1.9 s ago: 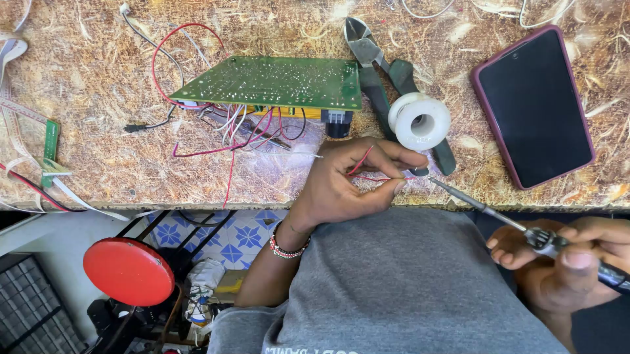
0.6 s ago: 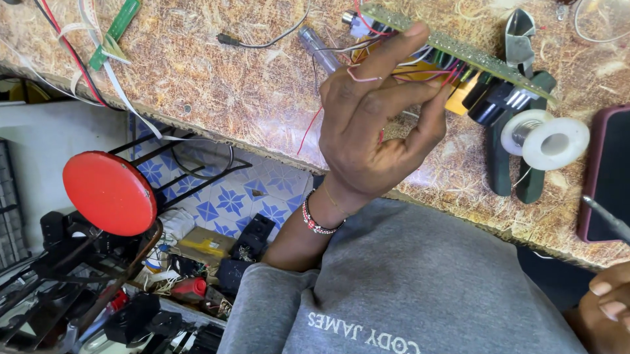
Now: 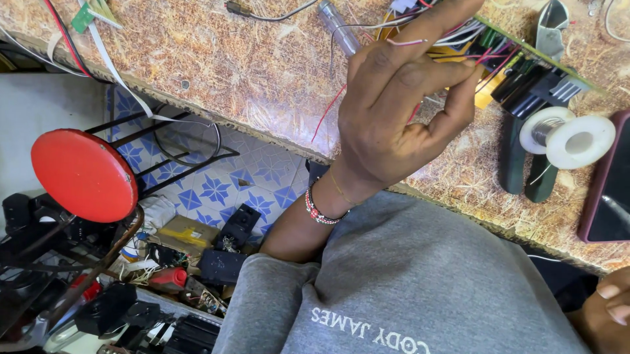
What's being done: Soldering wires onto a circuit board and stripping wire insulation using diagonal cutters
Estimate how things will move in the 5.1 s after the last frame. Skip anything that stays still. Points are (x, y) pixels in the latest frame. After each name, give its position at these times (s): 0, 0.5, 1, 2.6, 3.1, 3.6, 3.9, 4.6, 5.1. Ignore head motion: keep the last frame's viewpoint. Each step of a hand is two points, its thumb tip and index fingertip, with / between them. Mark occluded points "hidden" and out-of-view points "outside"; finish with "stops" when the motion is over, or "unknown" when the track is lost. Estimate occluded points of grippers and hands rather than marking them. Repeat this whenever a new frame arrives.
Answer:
green circuit board with attached wires: (512, 54) (495, 47) stops
soldering iron: (611, 221) (622, 220) (617, 230) (612, 228) (621, 212) (629, 197) outside (604, 270) (625, 216)
short red wire: (415, 112) (439, 136) (391, 93) (391, 93) (391, 93) (411, 138) (423, 165) (450, 225) (474, 225)
left hand: (473, 63)/(469, 72) (456, 126)/(443, 114) (454, 76)/(451, 87) (441, 75)/(428, 61) (364, 125)/(359, 110) (458, 125)/(453, 114) (458, 123)/(446, 115) (450, 241)/(456, 213) (465, 227)/(460, 208)
right hand: (624, 278)/(603, 303) (596, 288)/(605, 289) (570, 302)/(618, 321) (601, 293)/(599, 298) (606, 285)/(604, 289) outside/(597, 269) outside/(619, 275) (545, 273)/(505, 224) (540, 247)/(514, 211)

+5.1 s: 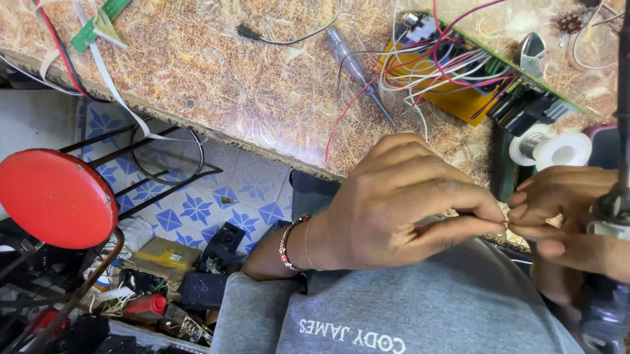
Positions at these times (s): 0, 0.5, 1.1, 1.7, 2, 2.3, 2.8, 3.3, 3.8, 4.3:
green circuit board with attached wires: (487, 71) (500, 69) (498, 68) (498, 68) (499, 68) (499, 68) (490, 70) (471, 76) (468, 80) (468, 88)
soldering iron: (615, 211) outside outside outside outside outside outside (580, 162) (629, 108) (602, 138)
left hand: (500, 224)/(493, 207) (503, 76)/(490, 92) (498, 72)/(492, 83) (496, 73)/(493, 84) (494, 72)/(492, 81) (499, 71)/(496, 81) (498, 83)/(498, 80) (488, 101)/(497, 76) (494, 87)/(482, 90) (483, 107)/(481, 98)
right hand: (544, 243)/(515, 213) (578, 156)/(576, 163) (586, 160)/(581, 158) (587, 165)/(582, 158) (584, 166)/(579, 159) (585, 162)/(580, 157) outside (609, 181)/(621, 149) outside (618, 127)/(612, 156)

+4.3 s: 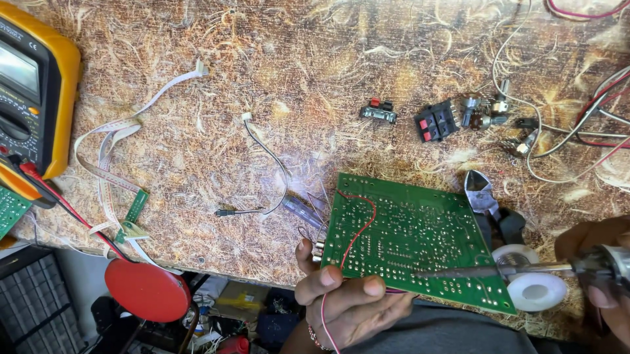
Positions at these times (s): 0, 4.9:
green circuit board with attached wires: (411, 241) (414, 263)
left hand: (411, 289)/(400, 296) outside
right hand: (587, 262)/(594, 284) outside

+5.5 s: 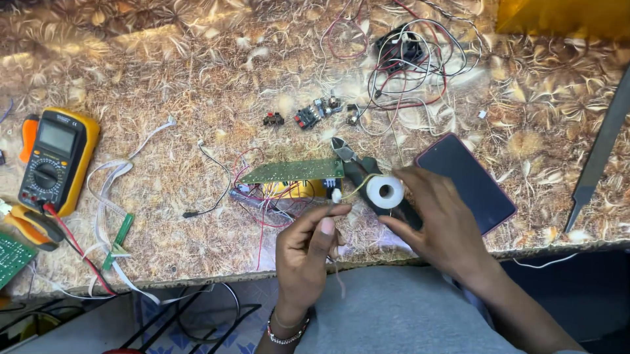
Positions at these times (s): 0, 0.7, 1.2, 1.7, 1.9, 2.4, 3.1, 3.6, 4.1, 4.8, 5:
green-handled diagonal cutters: (364, 177) (359, 180) (382, 198) (407, 216) (417, 224) (403, 226) (419, 216) (394, 230) stops
white solder spool: (385, 192) (423, 113) stops
thin wire with white connector: (354, 190) (321, 200) (306, 217) (305, 209) (316, 193) (321, 181) (311, 185) stops
pink and grey wire length: (337, 275) hidden hidden hidden hidden hidden (313, 212) (287, 238) (291, 242) (297, 247) (298, 246)
left hand: (330, 221)/(347, 208) (317, 234)/(326, 223) (299, 235)/(313, 221) (328, 230)/(341, 207) (330, 225)/(349, 199) (337, 222)/(346, 195) (257, 246)/(306, 198) (341, 217)/(341, 204) (341, 223)/(342, 212) (346, 225)/(346, 213) (346, 224)/(348, 212)
right hand: (381, 226)/(394, 171) (368, 224)/(372, 194) unknown

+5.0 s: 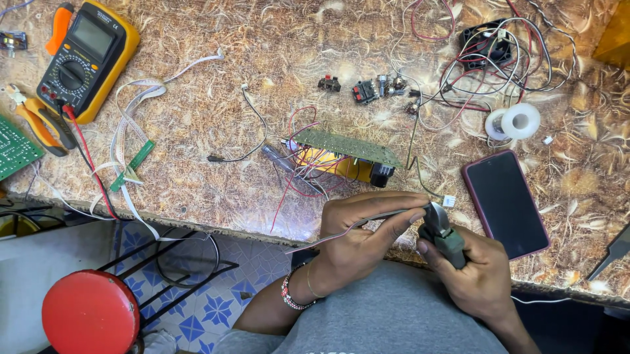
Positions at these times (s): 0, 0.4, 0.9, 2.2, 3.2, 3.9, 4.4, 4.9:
green-handled diagonal cutters: (444, 237) (439, 236) (445, 238) (442, 243) (449, 242) (438, 245) (422, 241) (428, 237)
thin wire with white connector: (417, 165) (417, 165) (417, 165) (444, 191) (448, 197) (436, 190) (425, 195) (446, 190)
pink and grey wire length: (356, 223) (356, 221) (360, 227) (361, 229) (355, 246) (404, 248) (404, 234) (400, 222)
left hand: (418, 215)/(423, 203) (418, 213)/(424, 200) (420, 212)/(426, 202) (423, 214)/(429, 203) (371, 222)/(405, 243) (399, 236)/(394, 260) (403, 223)/(395, 250) (394, 227)/(375, 252)
right hand: (421, 245)/(438, 259) (416, 247)/(419, 241) (421, 247)/(426, 245) (423, 245)/(431, 223) (428, 241)/(439, 238) (442, 244)/(439, 243) (403, 251)/(406, 240) (415, 249)/(417, 241)

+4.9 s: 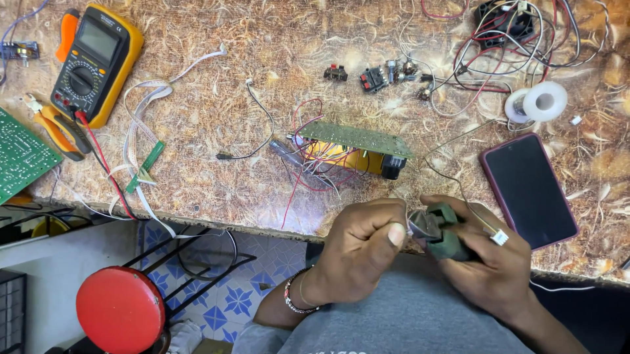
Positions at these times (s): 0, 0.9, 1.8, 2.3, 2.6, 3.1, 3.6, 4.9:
green-handled diagonal cutters: (441, 233) (449, 239) (454, 228) (465, 229) (500, 226) (507, 244) (491, 268) (485, 277)
thin wire with white connector: (459, 184) (459, 180) (444, 163) stops
pink and grey wire length: (408, 221) (412, 239) (396, 226) (397, 233) (416, 230) (448, 246) (392, 221) (400, 231)
left hand: (401, 228)/(384, 251) (406, 228)/(380, 252) (338, 211)/(342, 240) (316, 220)/(326, 246) (438, 247)/(436, 230) (443, 240)/(450, 232) (422, 242)/(435, 237) (422, 255)/(435, 246)
right hand: (427, 245)/(430, 237) (433, 247)/(447, 245) (418, 249)/(420, 238) (425, 245)/(427, 240) (449, 243)/(451, 232) (463, 259)/(463, 246) (487, 297)/(470, 275) (472, 302)/(464, 285)

